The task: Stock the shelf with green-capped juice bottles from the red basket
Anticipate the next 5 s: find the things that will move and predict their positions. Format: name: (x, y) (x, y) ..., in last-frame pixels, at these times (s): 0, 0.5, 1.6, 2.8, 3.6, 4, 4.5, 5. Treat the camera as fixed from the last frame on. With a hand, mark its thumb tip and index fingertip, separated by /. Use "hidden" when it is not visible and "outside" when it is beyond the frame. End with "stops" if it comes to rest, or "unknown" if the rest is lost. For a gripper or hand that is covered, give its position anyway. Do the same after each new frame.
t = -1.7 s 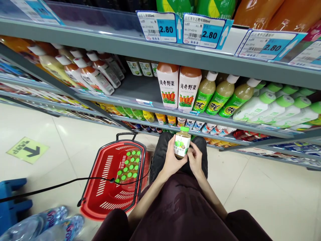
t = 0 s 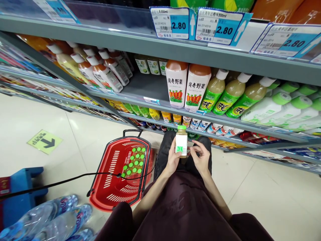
green-capped juice bottle: (182, 141) (181, 141) (182, 144) (179, 146) (178, 146) (178, 146) (189, 142) (195, 145)
left hand: (181, 151)/(179, 135) (180, 152)/(179, 136) (180, 154)/(181, 138) (171, 147)/(181, 142) (171, 147)/(180, 141) (171, 147)/(181, 141) (188, 157)/(185, 141) (195, 160)/(187, 141)
right hand: (191, 148)/(191, 142) (191, 148)/(191, 142) (191, 148)/(190, 144) (186, 150)/(186, 149) (185, 150)/(185, 148) (185, 150)/(185, 148) (194, 154)/(186, 146) (194, 151)/(190, 145)

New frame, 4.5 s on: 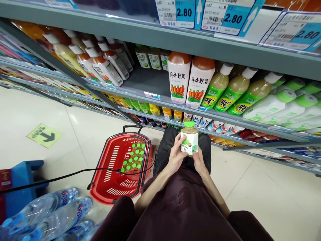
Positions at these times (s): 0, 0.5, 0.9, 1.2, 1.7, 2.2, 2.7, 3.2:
green-capped juice bottle: (189, 139) (195, 142) (197, 144) (190, 150) (188, 154) (163, 133) (142, 89) (156, 72)
left hand: (188, 153)/(185, 137) (196, 156)/(188, 137) (194, 156)/(191, 138) (188, 158)/(190, 140) (192, 166)/(186, 146) (169, 138)/(156, 126) (151, 90)/(134, 72) (160, 79)/(150, 64)
right hand: (194, 151)/(186, 143) (194, 148)/(190, 142) (191, 150)/(191, 144) (183, 153)/(190, 145) (190, 152)/(192, 145) (189, 147)/(193, 140) (192, 155)/(193, 153) (193, 154)/(193, 153)

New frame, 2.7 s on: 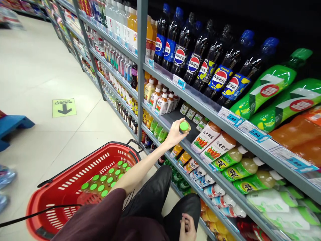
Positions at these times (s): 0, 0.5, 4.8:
green-capped juice bottle: (183, 129) (192, 122) (196, 120)
left hand: (188, 132)/(186, 118) (192, 127)/(191, 116) (115, 192)/(114, 189)
right hand: (184, 216)/(183, 215) (184, 214)/(184, 214) (165, 207)/(167, 211)

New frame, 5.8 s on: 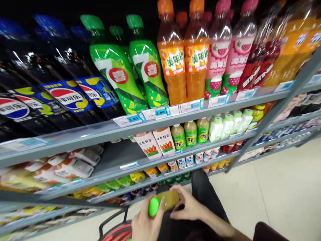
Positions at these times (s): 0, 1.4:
green-capped juice bottle: (165, 202) (193, 178)
right hand: (171, 219)/(170, 192) (204, 182)/(197, 201)

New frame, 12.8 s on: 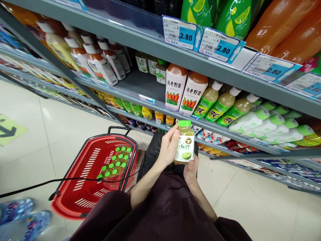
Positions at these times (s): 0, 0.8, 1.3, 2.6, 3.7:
green-capped juice bottle: (185, 142) (185, 144) (184, 143) (194, 145) (192, 147)
left hand: (178, 129)/(182, 123) (174, 130)/(184, 125) (173, 128)/(182, 125) (191, 141)/(193, 137) (187, 137)/(190, 138)
right hand: (188, 159)/(179, 155) (183, 157)/(177, 157) (175, 157)/(177, 155) (190, 156)/(186, 158) (189, 155)/(186, 156)

